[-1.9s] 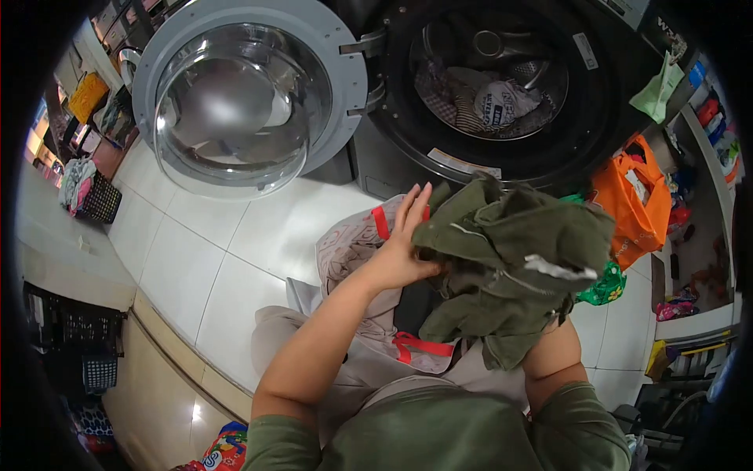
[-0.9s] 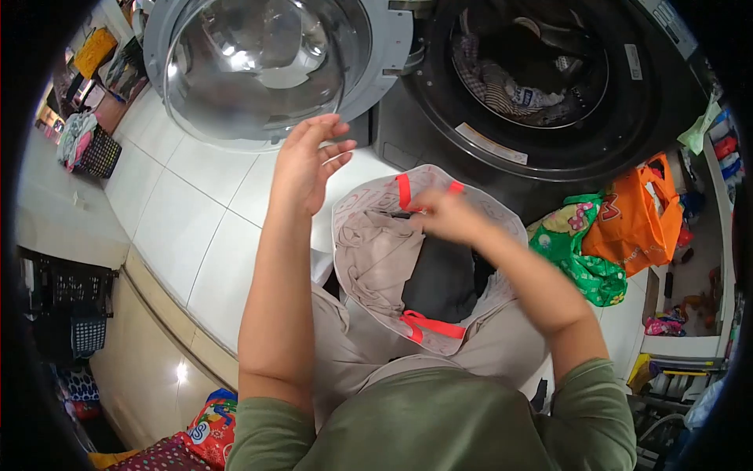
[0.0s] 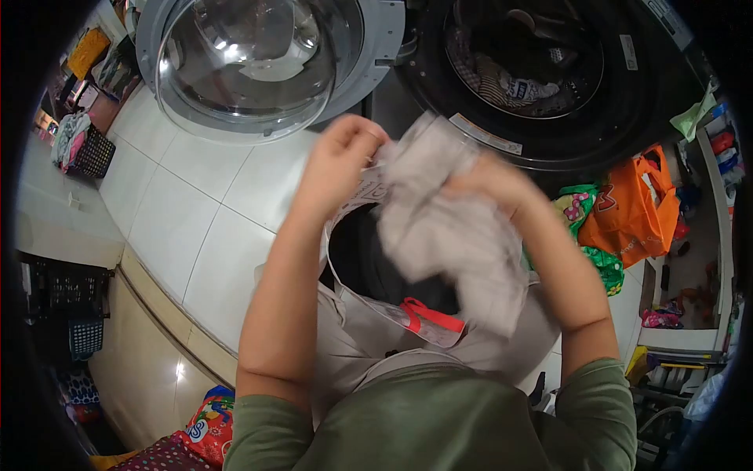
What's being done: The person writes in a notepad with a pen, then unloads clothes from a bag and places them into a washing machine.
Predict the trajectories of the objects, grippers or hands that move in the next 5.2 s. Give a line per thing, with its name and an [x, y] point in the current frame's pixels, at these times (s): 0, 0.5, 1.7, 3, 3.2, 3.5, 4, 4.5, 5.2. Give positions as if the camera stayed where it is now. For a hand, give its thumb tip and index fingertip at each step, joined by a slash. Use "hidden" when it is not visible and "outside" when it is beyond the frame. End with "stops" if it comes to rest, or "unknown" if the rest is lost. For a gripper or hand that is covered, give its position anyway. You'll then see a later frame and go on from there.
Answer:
large beige garment: [447, 224] [463, 59] stops
dark grey garment: [412, 286] [412, 254] [531, 50] hidden hidden hidden hidden hidden hidden
slate blue garment: hidden hidden [421, 246] [530, 87] [522, 88] [522, 88] [522, 88] [522, 88] hidden
light grey shirt with blue print: hidden [418, 204] [418, 204] [418, 204] [418, 204] [407, 237] [403, 224] [522, 15] [484, 93]
off-white garment: hidden hidden hidden hidden hidden hidden hidden [400, 237] [433, 151]
left hand: [374, 132]/[378, 137] [354, 117]/[360, 119] [329, 112]/[333, 113] [354, 114]/[362, 112] [360, 116]/[359, 112] [366, 132]/[362, 127] [413, 158]/[413, 144] [351, 121]/[353, 116] [416, 209]/[407, 170]
right hand: [447, 185]/[436, 173] [439, 246]/[442, 222] [577, 72]/[562, 73] [580, 94]/[589, 88] [445, 175]/[444, 167] [441, 244]/[441, 241] [413, 265]/[411, 209] [478, 132]/[483, 119] [497, 95]/[494, 87]

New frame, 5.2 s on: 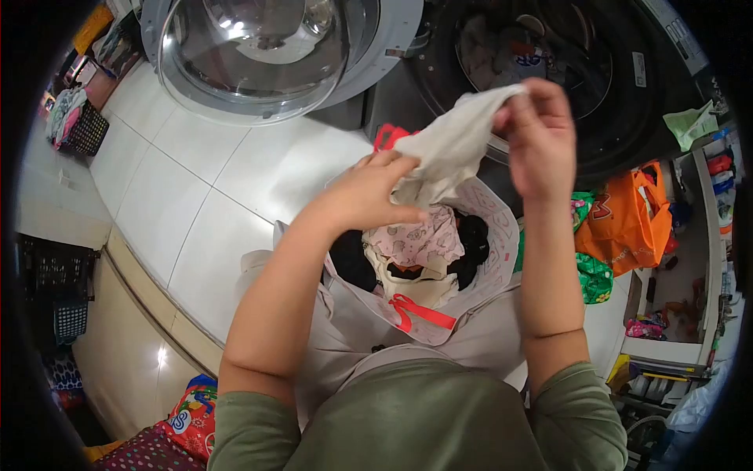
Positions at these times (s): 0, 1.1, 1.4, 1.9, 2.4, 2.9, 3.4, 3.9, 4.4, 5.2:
off-white garment: [453, 144] [530, 47] [530, 47] hidden hidden hidden hidden hidden hidden hidden
pink patterned garment: [420, 241] [408, 230] [437, 175] [506, 112] [492, 58] stops
small cream garment: hidden [410, 240] [410, 240] [410, 240] [386, 231] [425, 189] [544, 63] [540, 74] [540, 74] hidden
orange garment: hidden [401, 262] [401, 262] [401, 262] [401, 262] [401, 262] [401, 262] [401, 237] [395, 220] [544, 90]
left hand: [421, 203]/[413, 162] [385, 126]/[392, 126] [419, 205]/[412, 162] [394, 120]/[388, 114] [364, 114]/[362, 105] [421, 200]/[420, 168] [382, 108]/[382, 106] [403, 151]/[396, 145] [416, 146]/[421, 157] [384, 115]/[387, 116]
right hand: [518, 96]/[515, 88] [435, 243]/[430, 237] [493, 135]/[487, 128] [531, 95]/[529, 84] [410, 228]/[406, 212] [473, 155]/[459, 134] [538, 105]/[537, 98] [422, 223]/[417, 220] [418, 216]/[409, 198] [468, 231]/[465, 226]

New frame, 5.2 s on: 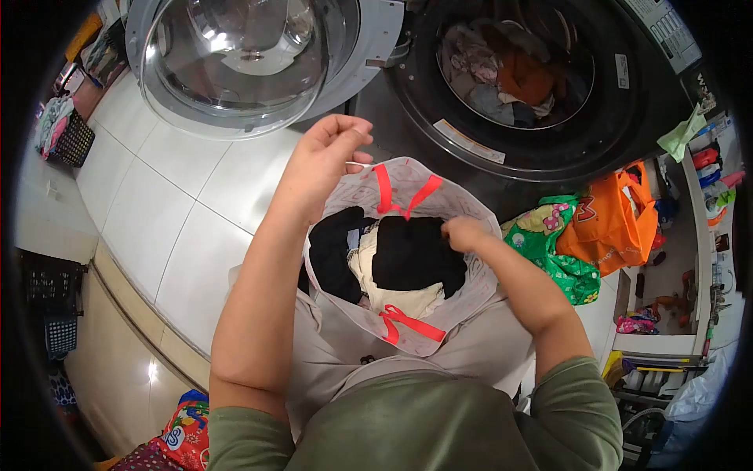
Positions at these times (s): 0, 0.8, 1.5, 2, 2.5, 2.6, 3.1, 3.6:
small black garment: [454, 241] [530, 49] [529, 64] [529, 64] hidden hidden hidden hidden
black garment: [412, 253] [412, 253] [433, 233] [448, 187] [503, 102] [511, 48] [527, 52] [527, 52]
cream garment with black stitching: [398, 294] [398, 294] [398, 294] [398, 294] [398, 294] [398, 294] [392, 267] [396, 247]
left hand: [363, 129]/[367, 128] [379, 144]/[372, 123] [407, 226]/[403, 171] [431, 232]/[422, 200] [389, 152]/[370, 154] [376, 151]/[363, 150] [375, 168]/[364, 160] [421, 194]/[429, 179]
right hand: [452, 239]/[448, 235] [524, 105]/[518, 101] [434, 211]/[428, 194] [497, 177]/[488, 146] [552, 71]/[545, 70] [523, 83]/[552, 69] [414, 279]/[415, 273] [401, 275]/[389, 220]

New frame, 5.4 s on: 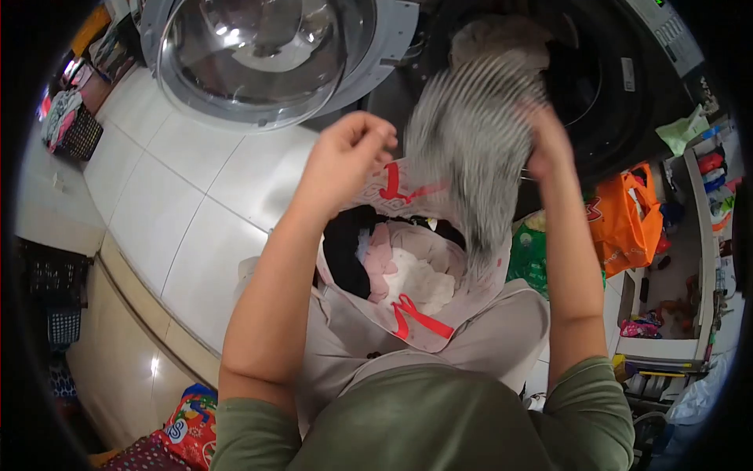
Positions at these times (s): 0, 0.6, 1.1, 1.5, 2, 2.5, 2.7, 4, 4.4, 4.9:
black and white striped garment: [476, 141] [501, 50] [501, 50] [501, 50] hidden hidden hidden hidden hidden hidden
long black garment: [346, 250] [342, 245] [404, 136] [425, 235] [497, 71] [497, 71] hidden hidden hidden hidden
light blue garment: [364, 245] [364, 245] [364, 245] [364, 245] [364, 245] [345, 236] [411, 153] [535, 85] stops
plain pink garment: [379, 261] [379, 261] [379, 261] [379, 261] [379, 261] [379, 261] [379, 261] [374, 255] [434, 187] [505, 67]
left hand: [384, 131]/[390, 135] [365, 117]/[369, 125] [414, 169]/[409, 153] [418, 173]/[396, 178] [379, 122]/[375, 130] [385, 145]/[371, 133] [398, 185]/[383, 153] [386, 154]/[375, 134] [416, 174]/[412, 139] [379, 137]/[375, 124]
right hand: [531, 123]/[520, 113] [335, 271]/[345, 266] [470, 123]/[472, 82] [447, 191]/[444, 176] [361, 242]/[359, 231] [364, 218]/[365, 214] [455, 104]/[451, 96] [384, 240]/[384, 229] [455, 188]/[452, 117] [435, 189]/[436, 172]

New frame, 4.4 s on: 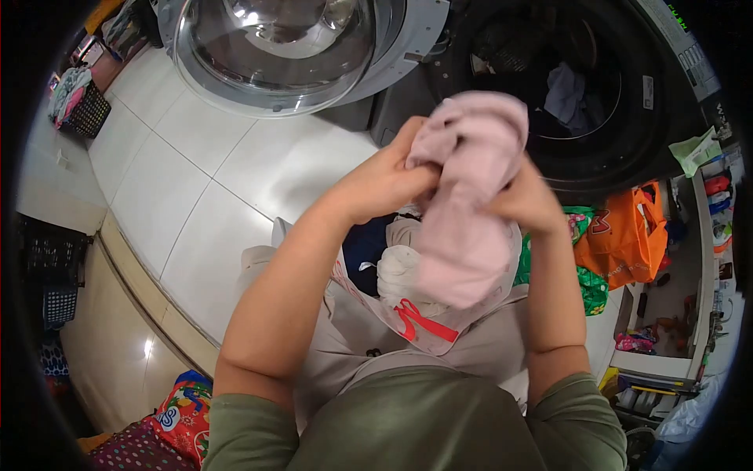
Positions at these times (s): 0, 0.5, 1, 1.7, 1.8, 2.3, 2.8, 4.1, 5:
plain pink garment: [468, 188] [541, 75] stops
white ruffled garment: [400, 273] [400, 273] [399, 252] [602, 61] [600, 60] [528, 119] stops
small beige garment: [404, 232] [404, 232] [404, 232] [404, 232] [404, 232] [432, 250] [582, 76] [592, 96] [592, 96]
black garment with tag: hidden [459, 226] [459, 226] [459, 226] [459, 226] [459, 226] [459, 226] [422, 254] [395, 172]
left hand: [444, 173]/[439, 136] [405, 131]/[401, 118] [406, 205]/[405, 166] [407, 127]/[399, 120] [408, 129]/[401, 121] [417, 199]/[412, 151] [398, 121]/[381, 91] [410, 139]/[405, 123] [387, 82]/[403, 95]
right hand: [482, 191]/[482, 119] [452, 189]/[454, 171] [417, 252]/[413, 235] [582, 103]/[571, 99] [515, 135]/[509, 133] [439, 235]/[437, 224] [569, 109]/[561, 110] [425, 256]/[432, 249] [382, 260]/[378, 217]

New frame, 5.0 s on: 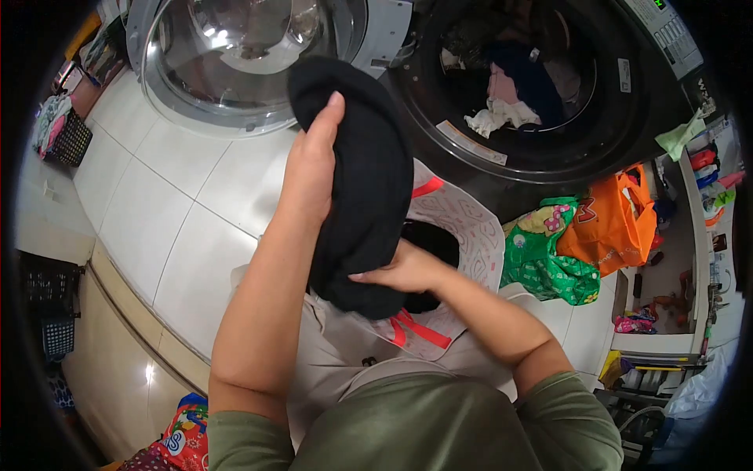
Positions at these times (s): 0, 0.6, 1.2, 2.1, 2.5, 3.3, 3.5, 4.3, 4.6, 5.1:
black garment with tag: [359, 188] [517, 44] [517, 44] hidden hidden hidden hidden hidden hidden hidden
large black velvet garment: [433, 245] [433, 245] [408, 258] [503, 227] [519, 170] hidden hidden [504, 69] stops
left hand: [345, 96]/[365, 106] [371, 129]/[367, 118] [402, 175]/[384, 144] [382, 163]/[382, 150] outside unknown
right hand: [360, 274]/[354, 230] [439, 181]/[434, 186] [423, 230]/[425, 232] [674, 142]/[670, 146] [702, 131]/[695, 136] unknown

